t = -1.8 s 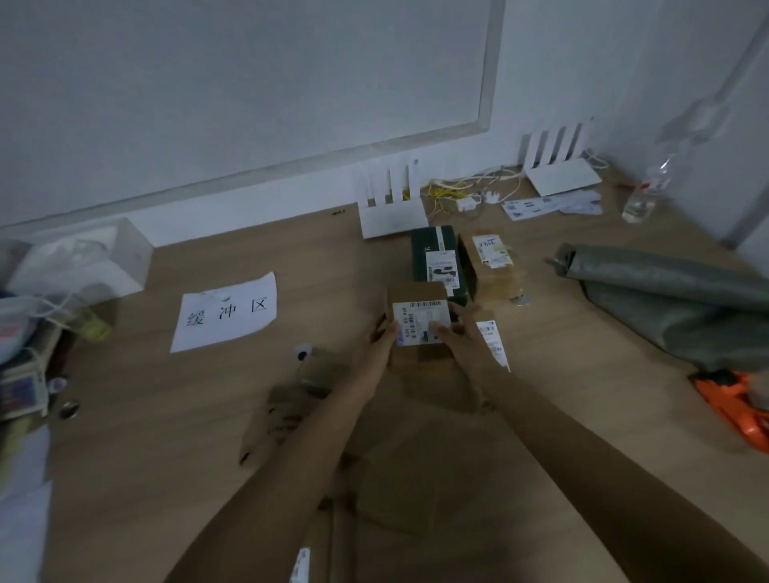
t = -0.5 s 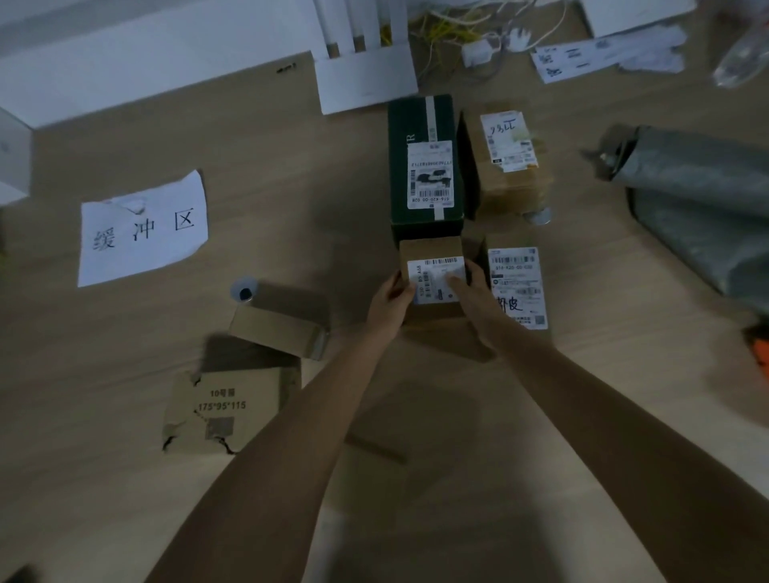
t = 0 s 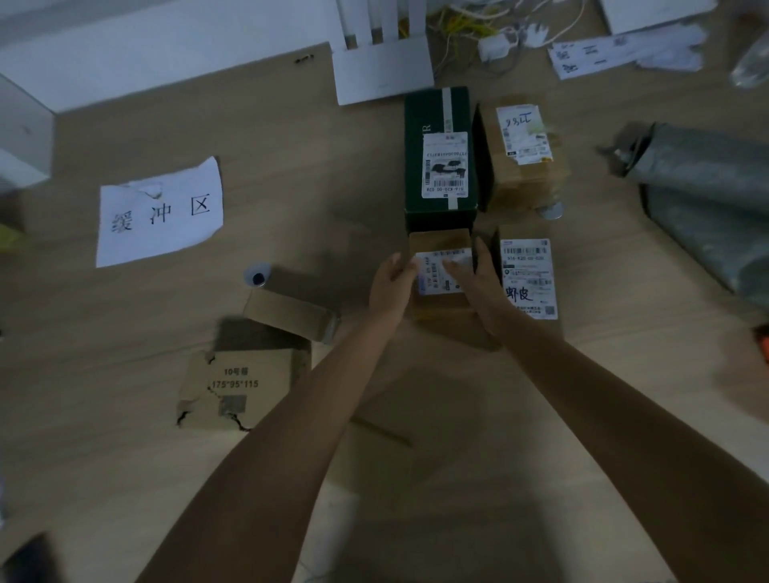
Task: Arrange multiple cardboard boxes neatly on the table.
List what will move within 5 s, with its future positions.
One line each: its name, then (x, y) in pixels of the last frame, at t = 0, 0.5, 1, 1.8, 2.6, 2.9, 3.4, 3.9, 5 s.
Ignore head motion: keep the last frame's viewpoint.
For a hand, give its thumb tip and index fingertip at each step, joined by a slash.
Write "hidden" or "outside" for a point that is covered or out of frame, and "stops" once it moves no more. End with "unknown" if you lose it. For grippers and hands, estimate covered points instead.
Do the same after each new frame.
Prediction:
larger cardboard box with printed size and logo: (238, 388) (238, 388) (238, 388) (183, 368) hidden hidden hidden outside (159, 295)
left hand: (416, 260)/(403, 256) (253, 270)/(239, 270) (160, 380)/(158, 366) (93, 367)/(88, 345) unknown
right hand: (441, 260)/(466, 241) (315, 257)/(359, 217) (219, 362)/(272, 326) (164, 360)/(237, 325) unknown

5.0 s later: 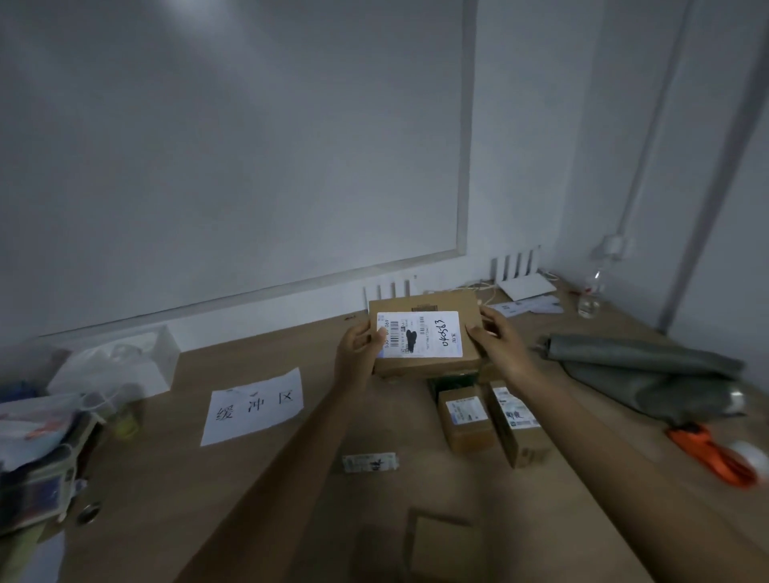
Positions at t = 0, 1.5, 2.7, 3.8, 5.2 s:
larger cardboard box with printed size and logo: (424, 333) (485, 462) stops
slim cardboard box with full-face label: (370, 451) (370, 451) (370, 451) (366, 409) (419, 315)
left hand: (383, 331)/(380, 329) (457, 455)/(446, 457) (345, 416)/(330, 422) (360, 398)/(339, 405) (371, 325)/(377, 309)
right hand: (471, 324)/(478, 305) (514, 447)/(517, 441) (433, 402)/(444, 390) (371, 408)/(390, 392) (472, 306)/(461, 289)

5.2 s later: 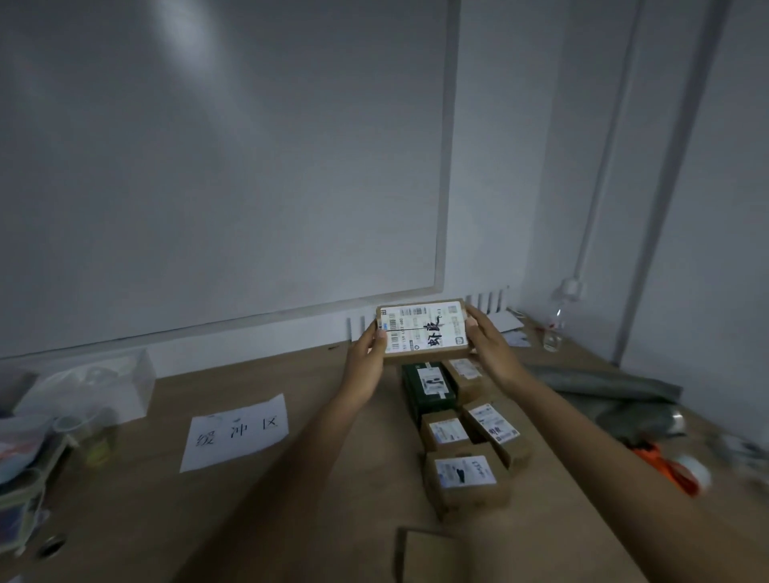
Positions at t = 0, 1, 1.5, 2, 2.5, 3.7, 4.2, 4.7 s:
slim cardboard box with full-face label: (422, 328) (546, 458) (545, 475) (538, 488) stops
small tape-covered cardboard box: (433, 558) (433, 558) (433, 558) (433, 558) (433, 558) (433, 558) (438, 562) (433, 458)
left hand: (384, 333)/(386, 322) (521, 443)/(524, 454) (536, 457)/(525, 467) (534, 465)/(528, 482) (533, 440)/(529, 452) (383, 500)/(383, 504) (418, 515)/(408, 524) (407, 427)/(408, 437)
right hand: (468, 318)/(458, 306) (569, 432)/(559, 437) (565, 448)/(561, 454) (555, 457)/(552, 476) (552, 422)/(557, 422) (456, 488)/(473, 490) (464, 525)/(459, 542) (461, 431)/(457, 438)

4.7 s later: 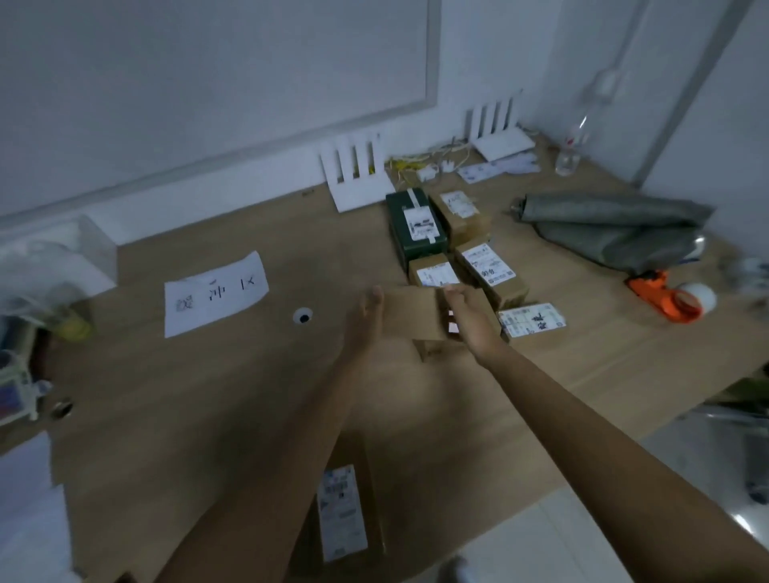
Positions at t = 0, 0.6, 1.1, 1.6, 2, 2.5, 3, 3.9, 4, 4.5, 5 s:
small tape-covered cardboard box: (412, 314) (348, 143) (316, 147) (335, 153) (349, 172) (449, 244) (500, 313) (479, 369) stops
left hand: (378, 286)/(382, 294) (254, 98)/(300, 149) (216, 82)/(242, 145) (248, 122)/(255, 114) (280, 172)/(268, 143) (404, 244)/(393, 216) (476, 300)/(472, 297) (466, 350)/(461, 357) (466, 348)/(460, 356) (409, 333)/(395, 333) (234, 290)/(235, 286)
right hand: (444, 285)/(440, 291) (415, 91)/(406, 104) (391, 82)/(381, 82) (394, 115)/(404, 88) (418, 151)/(415, 98) (506, 235)/(507, 200) (529, 293)/(536, 288) (491, 343)/(496, 348) (488, 343)/(492, 347) (492, 319)/(502, 315) (377, 271)/(394, 252)

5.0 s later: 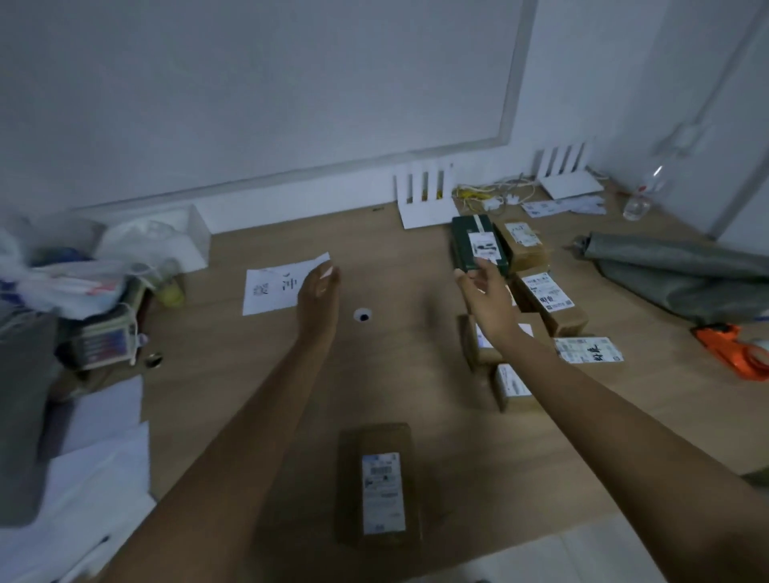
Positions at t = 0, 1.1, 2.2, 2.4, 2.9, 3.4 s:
long flat cardboard box with blue-marked label: (384, 484) (384, 484) (487, 405) (562, 398) (651, 409) (625, 414)
left hand: (343, 267)/(338, 267) (343, 443)/(331, 436) (476, 385)/(481, 393) (551, 374)/(549, 378) (645, 375)/(627, 394) (625, 377)/(611, 409)
right hand: (458, 271)/(472, 259) (402, 432)/(427, 417) (513, 382)/(498, 394) (597, 368)/(580, 384) (673, 371)/(658, 390) (639, 377)/(630, 393)

